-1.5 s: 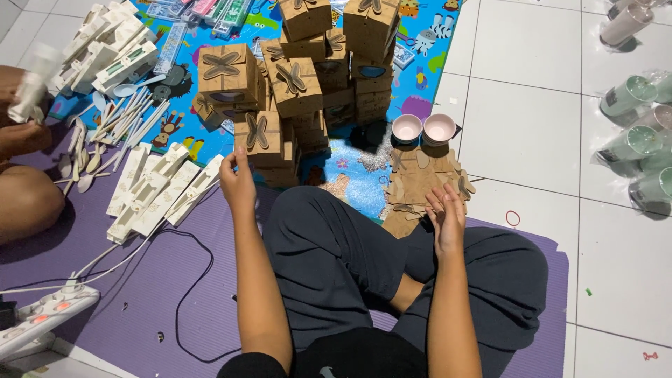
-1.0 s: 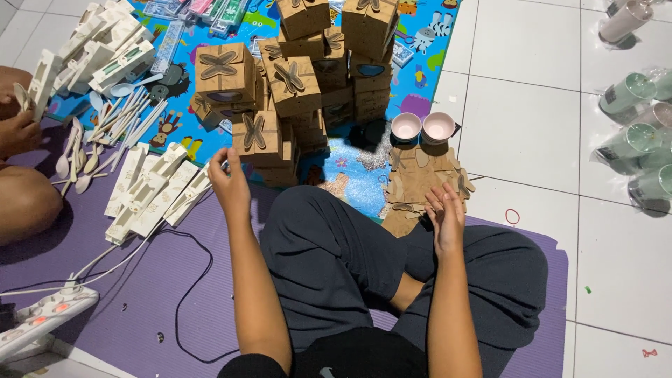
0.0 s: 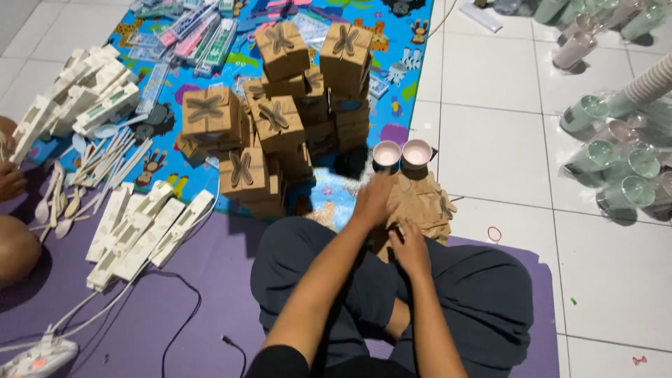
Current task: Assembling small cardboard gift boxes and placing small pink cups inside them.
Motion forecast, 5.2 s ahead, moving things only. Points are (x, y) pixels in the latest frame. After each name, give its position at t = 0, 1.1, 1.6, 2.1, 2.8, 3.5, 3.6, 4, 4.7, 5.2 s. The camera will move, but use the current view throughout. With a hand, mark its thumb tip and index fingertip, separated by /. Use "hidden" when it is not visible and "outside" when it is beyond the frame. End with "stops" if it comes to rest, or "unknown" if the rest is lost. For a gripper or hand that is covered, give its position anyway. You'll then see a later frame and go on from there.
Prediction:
brown cardboard gift box blank with window: (407, 204) (407, 201) (406, 202) (406, 202) (404, 200) (403, 197) (402, 197) (401, 198) (400, 194) (400, 167)
left hand: (398, 204)/(395, 180) (398, 217)/(396, 214) (411, 213)/(407, 210) (390, 195)/(371, 188) (386, 201)/(382, 194) (387, 199)/(379, 189) (387, 199)/(379, 189) (389, 204)/(377, 188) (390, 202)/(372, 187) (391, 185)/(380, 173)
right hand: (390, 229)/(399, 217) (391, 231)/(402, 213) (412, 222)/(414, 215) (415, 224)/(413, 217) (396, 223)/(396, 219) (400, 219)/(399, 217) (404, 219)/(403, 216) (418, 218)/(422, 218) (405, 218)/(407, 217) (420, 218)/(426, 215)

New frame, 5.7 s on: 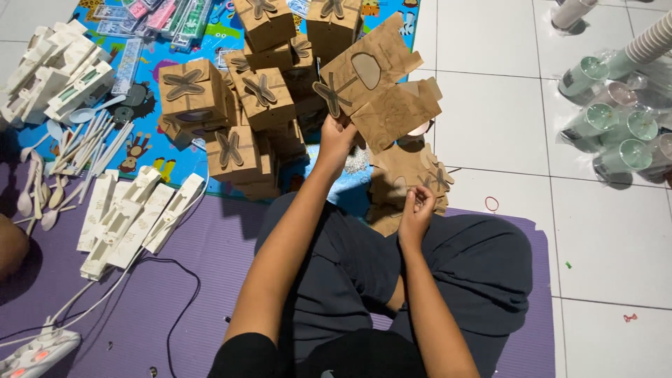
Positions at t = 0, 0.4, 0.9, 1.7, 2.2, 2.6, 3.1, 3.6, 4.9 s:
brown cardboard gift box blank with window: (379, 86) (359, 88) (376, 113) (420, 151) (402, 151) stops
left hand: (363, 118)/(353, 102) (349, 124)/(339, 108) (368, 138)/(355, 123) (377, 164)/(360, 128) (383, 166)/(356, 117) (382, 168)/(356, 119) (382, 168)/(356, 119) (382, 168)/(356, 119) (383, 172)/(360, 123)
right hand: (414, 193)/(421, 188) (405, 194)/(412, 187) (400, 189)/(406, 175) (436, 186)/(450, 178) (426, 181)/(453, 153) (430, 186)/(448, 164) (433, 186)/(446, 164) (436, 186)/(441, 167) (433, 183)/(436, 165)

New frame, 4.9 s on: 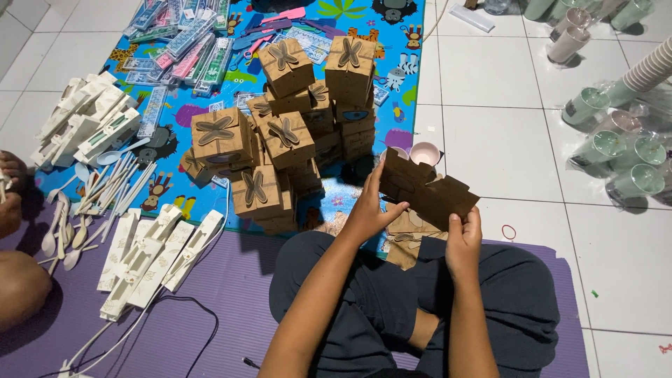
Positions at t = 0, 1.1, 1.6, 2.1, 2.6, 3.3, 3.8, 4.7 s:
brown cardboard gift box blank with window: (426, 190) (425, 190) (424, 191) (414, 198) (414, 198) (415, 200) (417, 203) (415, 213)
left hand: (407, 206)/(382, 160) (406, 206)/(381, 160) (407, 205)/(380, 159) (386, 187)/(378, 163) (393, 192)/(390, 186) (397, 198)/(395, 192) (397, 202)/(400, 197) (402, 215)/(407, 208)
right hand: (456, 215)/(458, 197) (453, 218)/(453, 200) (453, 213)/(451, 199) (441, 218)/(434, 202) (442, 219)/(435, 203) (443, 221)/(436, 203) (447, 223)/(439, 205) (447, 220)/(428, 205)

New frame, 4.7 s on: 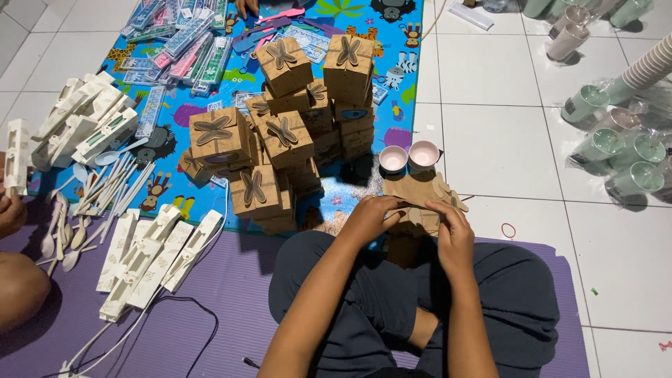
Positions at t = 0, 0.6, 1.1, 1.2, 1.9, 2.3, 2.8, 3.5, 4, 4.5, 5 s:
brown cardboard gift box blank with window: (414, 212) (414, 206) (413, 185) (412, 177) (420, 183) (422, 186) (425, 190) (432, 199) (441, 192) (429, 166) (413, 173)
left hand: (401, 214)/(406, 207) (402, 210)/(406, 202) (394, 197)/(391, 198) (393, 190)/(391, 190) (400, 197)/(398, 192) (402, 201)/(402, 194) (403, 208)/(403, 203) (405, 216)/(405, 211) (404, 199)/(390, 171) (397, 196)/(378, 162) (398, 200)/(371, 161)
right hand: (446, 219)/(427, 203) (442, 216)/(427, 203) (450, 213)/(467, 192) (449, 213)/(466, 192) (442, 215)/(455, 192) (444, 214)/(455, 199) (443, 215)/(456, 202) (456, 217)/(455, 216) (470, 210)/(467, 207) (449, 194)/(451, 177) (423, 207)/(419, 199)

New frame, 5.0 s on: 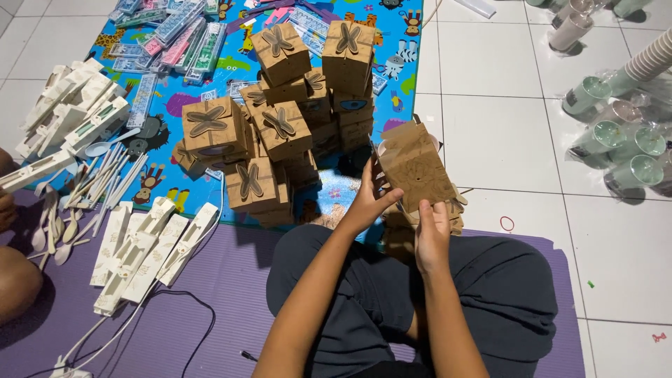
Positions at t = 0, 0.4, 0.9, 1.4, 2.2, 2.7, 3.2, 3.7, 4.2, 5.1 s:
brown cardboard gift box blank with window: (414, 168) (415, 169) (415, 169) (413, 169) (411, 169) (405, 168) (404, 168) (403, 167) (377, 143) (381, 150)
left hand: (398, 195)/(371, 155) (401, 195)/(372, 156) (401, 195)/(374, 156) (401, 196)/(374, 158) (402, 194)/(374, 158) (398, 191)/(370, 156) (394, 190)/(367, 156) (394, 188)/(366, 155) (385, 176)/(343, 147) (382, 176)/(344, 151)
right hand: (424, 202)/(419, 194) (422, 198)/(421, 211) (422, 196)/(423, 212) (423, 199)/(424, 214) (425, 208)/(420, 204) (437, 204)/(437, 191) (441, 204)/(443, 189) (441, 204)/(443, 189) (452, 203)/(454, 187) (482, 212)/(486, 196)

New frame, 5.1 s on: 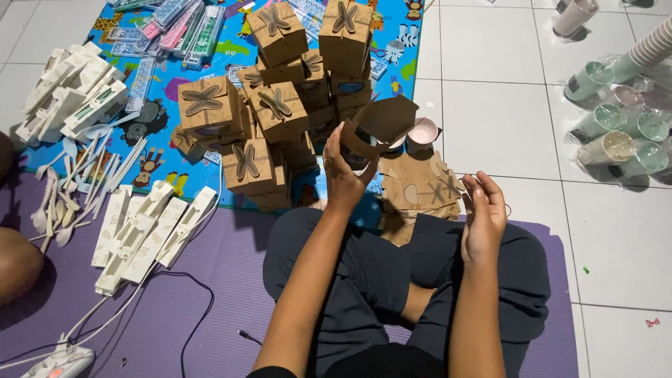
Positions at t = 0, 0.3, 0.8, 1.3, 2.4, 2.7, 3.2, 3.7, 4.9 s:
brown cardboard gift box blank with window: (376, 128) (369, 126) (361, 123) (369, 127) (384, 138) (387, 139) (396, 136) (402, 149) (400, 154)
left hand: (377, 156)/(339, 129) (373, 159)/(329, 129) (373, 156)/(324, 127) (378, 161)/(332, 131) (385, 163)/(348, 136) (387, 162)/(351, 136) (391, 168)/(353, 134) (384, 175)/(368, 130) (382, 179)/(369, 133)
right hand: (476, 192)/(481, 176) (478, 194)/(482, 177) (477, 193)/(481, 177) (476, 192)/(480, 175) (382, 166)/(388, 145) (391, 162)/(389, 153) (414, 162)/(411, 163) (425, 168)/(420, 170) (430, 169)/(420, 157)

